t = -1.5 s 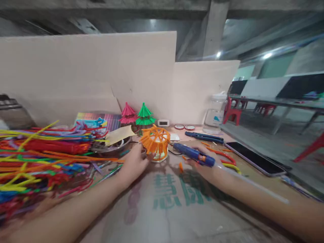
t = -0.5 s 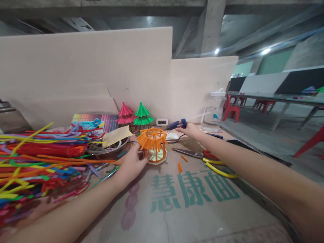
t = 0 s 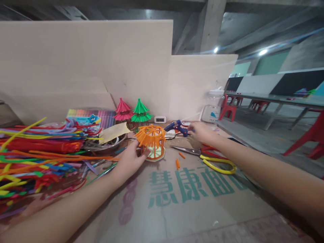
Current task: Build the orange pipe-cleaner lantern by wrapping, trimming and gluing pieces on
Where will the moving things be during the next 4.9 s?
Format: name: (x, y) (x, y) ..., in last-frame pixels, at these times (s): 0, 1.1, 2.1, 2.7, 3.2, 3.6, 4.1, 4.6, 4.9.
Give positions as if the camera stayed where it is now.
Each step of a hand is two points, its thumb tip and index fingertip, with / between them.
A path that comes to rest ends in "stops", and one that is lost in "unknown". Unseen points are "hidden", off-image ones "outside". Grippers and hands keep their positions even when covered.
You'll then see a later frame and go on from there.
orange pipe-cleaner lantern: (152, 142) hidden (154, 142) (155, 144) (155, 144) (160, 144) (160, 145) (160, 145) (163, 141)
right hand: (188, 133)/(187, 132) (172, 139)/(172, 143) (169, 147)/(173, 152) (165, 146)/(170, 151) (165, 145)/(170, 151) (167, 157)/(168, 154) (170, 155)/(170, 158) (171, 155)/(170, 157) (180, 143)/(180, 148)

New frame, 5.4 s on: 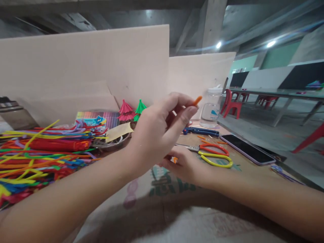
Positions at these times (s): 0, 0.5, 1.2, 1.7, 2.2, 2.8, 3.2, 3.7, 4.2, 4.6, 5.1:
long orange pipe cleaner: (196, 102) (183, 100) (213, 136) (215, 128) (206, 122) (214, 123) (212, 130) (212, 129) (220, 132) (210, 121) (207, 114)
short orange pipe-cleaner piece: (175, 160) (175, 160) (174, 161) (175, 162) (173, 164) (176, 166) (174, 166) (172, 163) (175, 167) stops
left hand: (195, 109)/(193, 110) (179, 106)/(184, 102) (173, 163)/(173, 169) (173, 162)/(175, 157) (173, 168)/(173, 164) (174, 165)/(176, 167) (173, 160)/(173, 160) (174, 159)/(175, 154) (176, 164)/(177, 168) stops
right hand: (155, 162)/(151, 163) (171, 154)/(170, 164) (175, 155)/(175, 160) (178, 150)/(178, 156) (174, 162)/(173, 165) (174, 158)/(177, 165) (173, 161)/(175, 166) (173, 157)/(174, 161) stops

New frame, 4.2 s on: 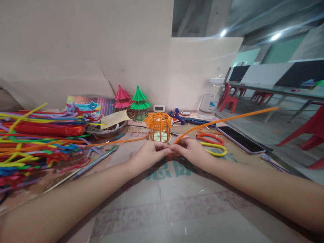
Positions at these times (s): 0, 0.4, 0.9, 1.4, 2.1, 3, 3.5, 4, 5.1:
long orange pipe cleaner: (218, 122) (209, 110) (207, 103) (199, 107) (200, 109) (218, 110) (212, 106) (208, 104) (205, 101)

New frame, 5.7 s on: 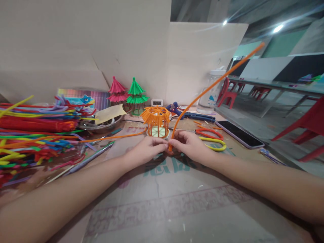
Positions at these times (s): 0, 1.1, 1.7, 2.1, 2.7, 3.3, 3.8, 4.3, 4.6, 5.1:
long orange pipe cleaner: (207, 90) (201, 89) (206, 93) (195, 101) (203, 99) (206, 97) (195, 94) (178, 85) (177, 89) (194, 94)
red and yellow scissors: (202, 137) (202, 137) (202, 137) (202, 137) (202, 137) (202, 137) (196, 136) (204, 138) (208, 134) (202, 143)
short orange pipe-cleaner piece: (170, 148) (170, 147) (169, 148) (170, 147) (171, 147) (167, 142) (166, 142) (164, 138) (163, 137) (167, 141)
left hand: (169, 147)/(172, 154) (173, 156)/(173, 152) (172, 153)/(169, 156) (172, 152)/(169, 155) (171, 153)/(169, 156) (170, 146)/(169, 155) (170, 143)/(169, 153) (167, 138)/(167, 147) (166, 138)/(166, 146) (167, 144)/(169, 151)
right hand: (168, 141)/(175, 145) (167, 139)/(174, 143) (168, 141)/(174, 145) (168, 140)/(175, 144) (169, 139)/(176, 143) (168, 140)/(170, 141) (202, 141)/(191, 133) (206, 140)/(200, 139) (217, 145)/(201, 136) (200, 152)/(194, 146)

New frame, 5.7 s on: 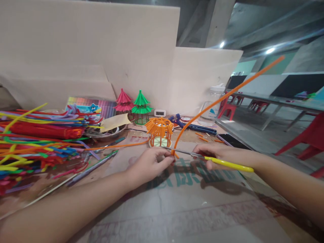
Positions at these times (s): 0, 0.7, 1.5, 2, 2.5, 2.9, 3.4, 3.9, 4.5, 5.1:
long orange pipe cleaner: (213, 105) (186, 123) (189, 140) (188, 141) (193, 127) (196, 123) (201, 122) (206, 125) (205, 115) (193, 118)
red and yellow scissors: (205, 157) (205, 157) (193, 165) stops
short orange pipe-cleaner piece: (173, 155) (172, 152) (168, 146) (168, 147) (168, 146) (171, 149) stops
left hand: (173, 158)/(175, 165) (174, 157)/(174, 165) (170, 150)/(169, 153) (169, 149)/(167, 154) (170, 150)/(168, 154) (172, 153)/(172, 155) (175, 157)/(175, 160) (173, 155)/(175, 161) (173, 157)/(172, 165) (173, 154)/(171, 165)
right hand: (202, 166)/(198, 160) (201, 168)/(194, 162) (197, 171)/(184, 161) (182, 148)/(175, 146) (187, 138)/(184, 139) (186, 141)/(183, 142) (183, 146)/(178, 143) (173, 149)/(172, 151) (173, 147)/(175, 151) (171, 151)/(175, 153)

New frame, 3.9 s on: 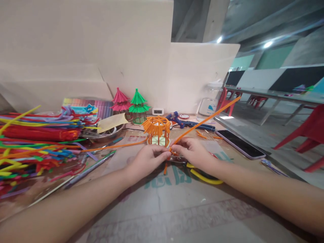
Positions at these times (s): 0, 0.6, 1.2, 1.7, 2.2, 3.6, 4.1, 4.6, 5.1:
long orange pipe cleaner: (204, 122) (202, 112) (190, 115) (192, 114) (198, 110) (197, 111) (191, 105) (191, 109) (186, 118)
short orange pipe-cleaner piece: (169, 151) (170, 152) (168, 150) (169, 151) (170, 154) (170, 158) stops
left hand: (171, 154)/(173, 159) (172, 155)/(171, 164) (171, 153)/(170, 163) (171, 154)/(168, 164) (172, 155)/(169, 164) stops
right hand: (171, 147)/(170, 149) (171, 146)/(173, 149) (169, 150)/(173, 151) (169, 149)/(173, 151) (169, 150)/(173, 153) (169, 150)/(173, 153) (169, 151)/(170, 153) (169, 150)/(175, 154) (168, 152)/(172, 155)

